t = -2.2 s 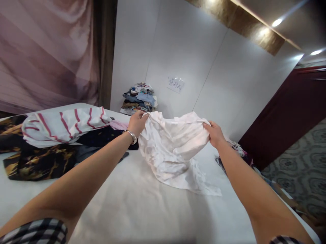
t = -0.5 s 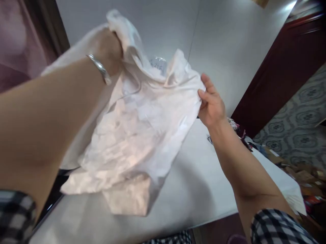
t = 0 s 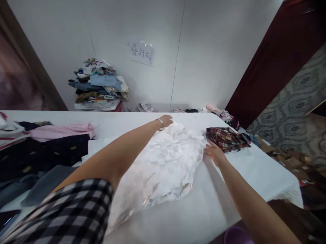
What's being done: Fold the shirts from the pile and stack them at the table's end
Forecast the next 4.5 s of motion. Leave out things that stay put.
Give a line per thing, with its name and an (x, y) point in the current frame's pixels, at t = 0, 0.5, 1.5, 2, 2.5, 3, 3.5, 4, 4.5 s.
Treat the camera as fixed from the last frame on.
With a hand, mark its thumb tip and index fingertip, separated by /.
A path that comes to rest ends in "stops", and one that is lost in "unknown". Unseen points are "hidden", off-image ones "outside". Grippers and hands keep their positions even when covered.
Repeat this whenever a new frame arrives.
white checked shirt: (163, 163) (147, 164) (141, 166) (145, 164) (144, 162) (140, 165) (140, 166) (142, 165) (139, 173)
right hand: (206, 146)/(208, 140) (192, 182)/(190, 170) (187, 189)/(182, 187) (190, 187)/(188, 178) (188, 189)/(183, 179) (163, 215)/(149, 211) (183, 203)/(176, 211) (246, 188)/(249, 191) (247, 177)/(246, 175)

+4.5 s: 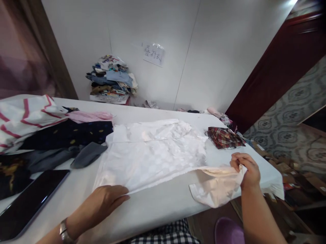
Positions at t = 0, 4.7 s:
white checked shirt: (155, 153) (154, 143)
right hand: (238, 158)/(237, 157) (204, 151)/(203, 151)

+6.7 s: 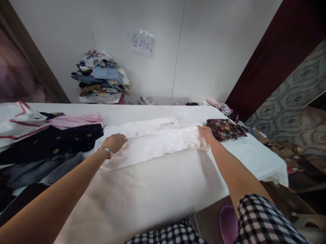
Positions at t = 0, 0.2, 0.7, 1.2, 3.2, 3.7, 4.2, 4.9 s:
white checked shirt: (155, 141) (154, 141) (150, 141) (153, 144) (150, 148) (151, 151) (155, 146) (157, 149)
left hand: (126, 140)/(127, 141) (123, 141)/(124, 138) (119, 168)/(121, 164) (114, 172)/(118, 168) (125, 169)/(127, 157) (120, 159)/(118, 154) unknown
right hand: (198, 127)/(200, 132) (197, 131)/(198, 133) (204, 150)/(209, 142) (218, 149)/(212, 147) (168, 134)/(169, 133) (189, 155)/(184, 152) (206, 150)/(201, 149) (213, 161)/(205, 156)

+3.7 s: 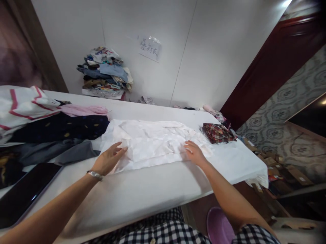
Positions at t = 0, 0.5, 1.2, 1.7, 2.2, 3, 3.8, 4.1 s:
white checked shirt: (153, 144) (155, 142) (158, 144) (158, 148) (155, 148) (154, 150) (150, 150) (150, 152)
right hand: (186, 151)/(182, 148) (201, 148)/(197, 148) (206, 159)/(200, 155) (208, 160)/(203, 159) (208, 154)/(202, 150) (175, 128)/(173, 126) unknown

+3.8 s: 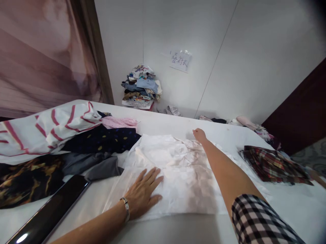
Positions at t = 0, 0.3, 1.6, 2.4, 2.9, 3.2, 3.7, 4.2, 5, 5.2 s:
white checked shirt: (176, 175) (175, 175) (185, 182) (183, 178) (178, 173) (174, 172) (175, 173) (179, 173) (177, 172) (175, 172)
left hand: (159, 196)/(164, 178) (158, 196)/(164, 178) (160, 184)/(162, 177) (159, 148)/(158, 148) (149, 131)/(147, 130) (151, 133)/(146, 135) (149, 134)/(148, 130) (152, 159)/(148, 149) (154, 156)/(150, 146) (154, 156)/(150, 146)

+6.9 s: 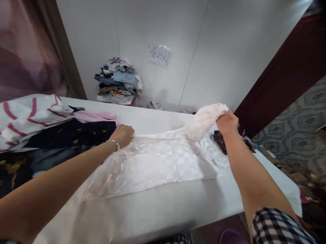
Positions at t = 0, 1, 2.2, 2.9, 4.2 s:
white checked shirt: (163, 159) (163, 165) (157, 164) (165, 164) (170, 163)
left hand: (132, 137)/(133, 137) (139, 154)/(137, 150) (116, 154)/(111, 154) (110, 162)/(108, 162) (116, 167)/(105, 169)
right hand: (224, 112)/(225, 110) (222, 137)/(222, 132) (189, 147)/(188, 143) (186, 161)/(184, 155) (185, 165)/(182, 160)

